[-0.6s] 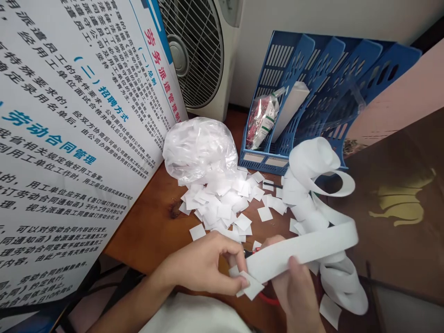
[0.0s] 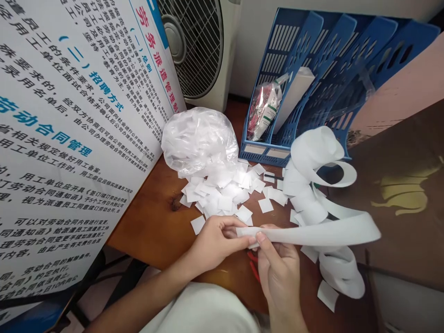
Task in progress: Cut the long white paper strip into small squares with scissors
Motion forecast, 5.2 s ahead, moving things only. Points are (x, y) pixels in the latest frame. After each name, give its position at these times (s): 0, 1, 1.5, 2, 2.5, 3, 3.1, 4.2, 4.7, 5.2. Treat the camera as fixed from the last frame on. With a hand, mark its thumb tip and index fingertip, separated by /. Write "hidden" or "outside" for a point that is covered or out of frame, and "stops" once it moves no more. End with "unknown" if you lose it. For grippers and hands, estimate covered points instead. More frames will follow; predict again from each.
red-handled scissors: (254, 264) (258, 257) (279, 279) (277, 293) (265, 277) (264, 276) (264, 276) (262, 275) (260, 274) (312, 284)
long white paper strip: (326, 233) (316, 207) (310, 200) (309, 214) (302, 224) (299, 222) (299, 222) (300, 222) (313, 217) (313, 217)
small white paper square: (250, 237) (231, 221) (233, 211) (239, 229) (241, 233) (240, 232) (240, 232) (239, 231) (239, 230) (224, 208)
left hand: (257, 243)/(254, 238) (235, 221)/(240, 216) (234, 212)/(238, 204) (242, 227)/(244, 218) (242, 231)/(246, 224) (241, 230)/(245, 223) (241, 230)/(245, 223) (241, 229)/(244, 224) (240, 227)/(244, 223) (238, 204)/(240, 204)
right hand: (261, 234)/(262, 228) (273, 270)/(264, 251) (273, 287)/(276, 280) (261, 316)/(264, 309) (249, 283)/(250, 288) (249, 284)/(250, 288) (249, 284)/(250, 287) (246, 281)/(250, 289) (241, 276)/(254, 297) (287, 282)/(290, 291)

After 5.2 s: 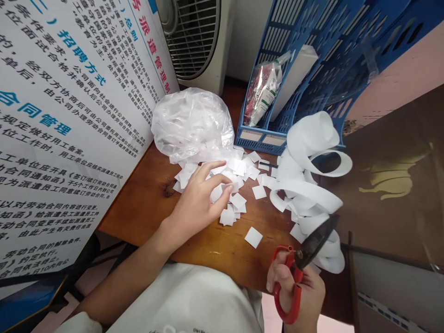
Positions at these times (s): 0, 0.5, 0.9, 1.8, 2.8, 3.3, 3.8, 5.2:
red-handled scissors: (298, 261) (313, 261) (360, 239) (339, 251) (314, 239) (298, 272) hidden (259, 258)
long white paper strip: (312, 192) (319, 197) (318, 209) (320, 222) (313, 216) (304, 202) (307, 206) (304, 206)
small white paper square: (218, 192) hidden hidden (259, 237) (252, 224) (238, 211) (242, 217) (241, 217)
left hand: (231, 188)/(234, 188) (285, 198)/(289, 200) (271, 222)/(278, 227) (258, 234)/(261, 238) (258, 229)/(256, 222) (241, 210)/(240, 211) (245, 216)/(242, 218) (243, 220)/(240, 217)
right hand: (275, 260)/(278, 268) (291, 249)/(290, 260) (307, 218)/(319, 239) (283, 237)/(295, 253) (261, 223)/(274, 239) (268, 273)/(278, 266) unknown

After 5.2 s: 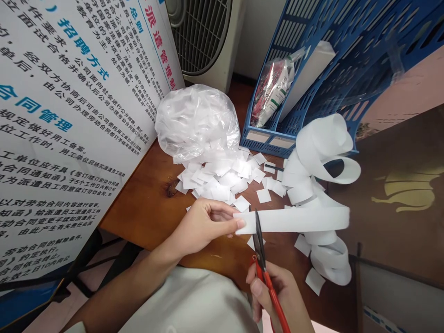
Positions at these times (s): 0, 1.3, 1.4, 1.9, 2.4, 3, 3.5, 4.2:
red-handled scissors: (262, 266) (321, 280) (319, 281) (345, 257) (366, 262) (320, 247) (315, 244) (319, 258)
long white paper strip: (316, 218) (325, 203) (324, 207) (328, 235) (326, 243) (324, 227) (319, 221) (319, 225)
small white paper square: (245, 223) hidden hidden (289, 250) (255, 247) (263, 238) (260, 230) (262, 231)
left hand: (247, 227)/(244, 223) (290, 216)/(290, 217) (295, 214)/(293, 215) (291, 254)/(290, 253) (259, 249)/(251, 249) (271, 241)/(261, 233) (268, 230)/(265, 226) (271, 235)/(270, 226)
right hand: (247, 278)/(249, 289) (289, 271)/(293, 282) (286, 273)/(290, 283) (302, 242)/(306, 258) (310, 248)/(313, 265) (279, 242)/(277, 240) (273, 241)/(277, 242) (270, 245)/(279, 244)

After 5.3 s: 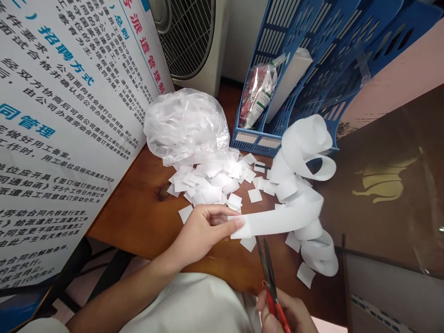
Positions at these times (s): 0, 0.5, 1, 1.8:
red-handled scissors: hidden (316, 296) (308, 258) (304, 254)
left hand: (244, 222)/(244, 222) (242, 217)/(242, 212) (250, 225)/(251, 219) (248, 218)/(250, 213)

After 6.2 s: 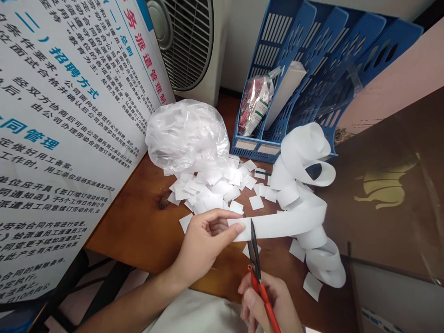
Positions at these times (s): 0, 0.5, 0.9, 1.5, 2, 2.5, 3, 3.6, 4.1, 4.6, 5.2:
red-handled scissors: hidden (256, 276) (255, 277) (253, 274) (278, 266) (302, 278) (339, 272) (335, 258) (322, 255) (320, 250) (307, 269)
long white paper strip: (302, 219) (301, 219) (301, 219) (301, 219) (307, 210) (307, 210) (315, 238) (308, 236) (304, 224) (305, 223) (300, 214)
small white paper square: (239, 229) (238, 229) (237, 229) (236, 227) (225, 211) (246, 225) (272, 242) (258, 242) (260, 239) (261, 238) (247, 228)
left hand: (245, 225)/(242, 221) (243, 225)/(241, 220) (243, 225)/(241, 220) (243, 223)/(240, 218) (233, 212)/(230, 212) (270, 214)/(271, 216) (286, 255)/(291, 257) (269, 242)/(263, 240) (264, 236)/(261, 219) (265, 235)/(267, 233) (251, 224)/(250, 220)

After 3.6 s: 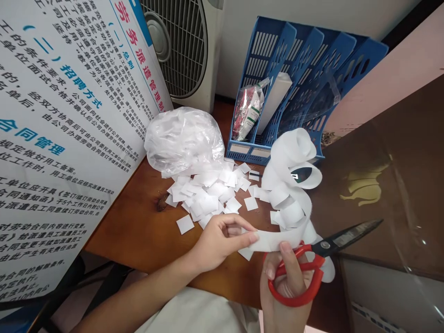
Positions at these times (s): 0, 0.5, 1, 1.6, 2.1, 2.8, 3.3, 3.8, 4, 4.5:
red-handled scissors: (319, 251) (308, 248) (307, 244) (298, 264) (280, 269) (259, 276) (258, 275) (256, 273) (255, 272) (300, 273)
long white paper strip: (295, 231) (291, 220) (293, 219) (288, 211) (287, 211) (287, 212) (286, 213) (286, 213) (286, 213) (292, 203)
small white paper square: (250, 239) (252, 235) (253, 234) (240, 226) (238, 233) (239, 233) (239, 232) (237, 232) (237, 231) (247, 236)
left hand: (259, 237)/(255, 237) (255, 232)/(253, 217) (256, 232)/(258, 230) (243, 222)/(243, 218) (241, 229)/(241, 225) (242, 229)/(242, 226) (242, 229)/(243, 227) (241, 229)/(242, 227) (241, 228)/(241, 225) (244, 210)/(247, 212)
right hand: (281, 241)/(284, 253) (266, 239)/(274, 247) (263, 238)/(272, 253) (269, 265)/(276, 259) unknown

